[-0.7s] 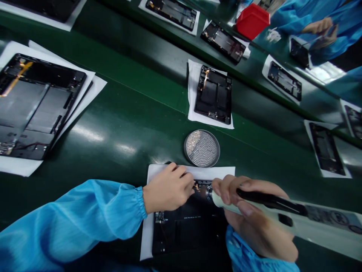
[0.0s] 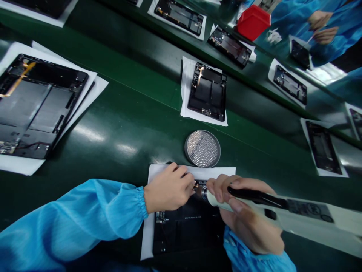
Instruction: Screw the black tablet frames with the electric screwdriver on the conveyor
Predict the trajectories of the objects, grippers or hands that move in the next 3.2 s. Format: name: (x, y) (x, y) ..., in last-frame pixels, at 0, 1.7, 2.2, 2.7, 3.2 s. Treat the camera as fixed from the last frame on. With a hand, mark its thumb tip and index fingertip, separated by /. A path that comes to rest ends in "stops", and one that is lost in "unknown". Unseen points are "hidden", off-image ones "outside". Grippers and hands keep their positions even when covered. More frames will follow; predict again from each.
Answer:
white electric screwdriver: (288, 215) hidden (289, 212) (287, 188) (281, 184)
black tablet frame on white sheet: (189, 219) (190, 223) (190, 223) (186, 225) (187, 226)
left hand: (196, 190)/(190, 183) (198, 194)/(192, 187) (197, 199)/(195, 188) (194, 210)/(193, 191) (196, 215)/(195, 191)

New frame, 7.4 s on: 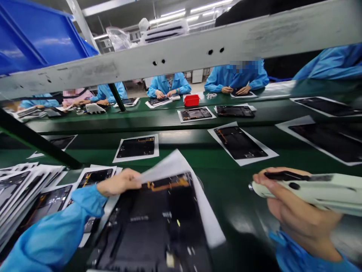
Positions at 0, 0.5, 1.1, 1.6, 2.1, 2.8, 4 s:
white electric screwdriver: hidden (249, 184) (204, 177) (200, 177) (200, 181) (209, 206) (204, 208)
black tablet frame on white sheet: (152, 225) (192, 271) (188, 261) (187, 260) (185, 253) (186, 257) (184, 258)
left hand: (143, 185)/(144, 189) (182, 226)/(187, 222) (184, 224)/(184, 227) (187, 225)/(186, 229) (182, 220)/(183, 226) (189, 222)/(187, 224) (187, 229)/(187, 230)

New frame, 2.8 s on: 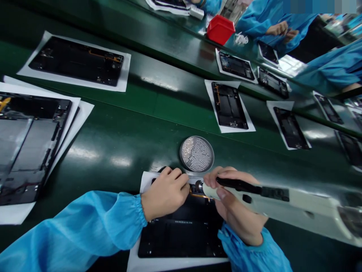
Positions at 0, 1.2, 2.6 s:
white electric screwdriver: (271, 204) (254, 202) (252, 161)
left hand: (188, 188)/(183, 188) (185, 194)/(182, 193) (188, 199)/(187, 189)
right hand: (217, 186)/(220, 177) (206, 188)/(209, 183) (212, 153)/(219, 148)

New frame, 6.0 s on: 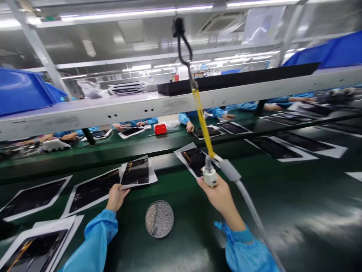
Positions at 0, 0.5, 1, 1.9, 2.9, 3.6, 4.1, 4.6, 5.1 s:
white electric screwdriver: (209, 175) hidden hidden (163, 201) (161, 202) (172, 222) (169, 225) (168, 228) (165, 214)
black tablet frame on white sheet: (136, 172) (181, 174) outside outside outside outside outside outside outside
left hand: (128, 179)/(127, 179) (174, 181)/(174, 180) outside outside (149, 265)/(152, 263) (161, 259)/(164, 264) outside/(164, 268) outside/(166, 269) outside/(165, 263)

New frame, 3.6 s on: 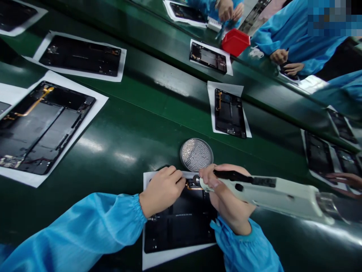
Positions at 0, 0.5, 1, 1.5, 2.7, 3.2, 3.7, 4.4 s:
white electric screwdriver: (263, 193) (253, 191) (245, 191) (272, 185) (249, 157) (267, 179) (242, 189) (234, 190)
left hand: (184, 182)/(182, 182) (182, 192)/(181, 185) (183, 194)/(182, 186) (181, 194)/(184, 183) (185, 199)/(187, 183) (180, 194)/(181, 183) (181, 193)/(180, 185) (176, 182)/(178, 178)
right hand: (211, 178)/(218, 169) (204, 179)/(209, 170) (201, 178)/(205, 172) (217, 170)/(227, 159) (208, 149)/(217, 143) (220, 166)/(229, 155) (198, 179)/(203, 170) (196, 177)/(201, 172)

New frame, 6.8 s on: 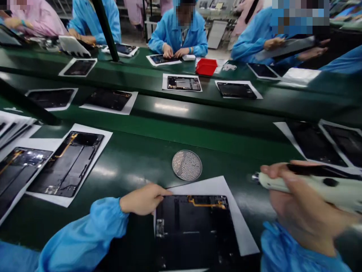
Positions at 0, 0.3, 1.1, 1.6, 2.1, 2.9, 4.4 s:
white electric screwdriver: (262, 166) (224, 164) (212, 167) (212, 167) (211, 167) (211, 168) (225, 195)
black tablet frame on white sheet: (195, 230) (183, 226) (183, 229) (183, 230) stops
left hand: (164, 198)/(176, 201) (166, 190)/(168, 191) (171, 199)/(172, 200) (171, 199)/(172, 200) (171, 199)/(172, 199) (170, 200)/(172, 201) (185, 205)/(182, 204)

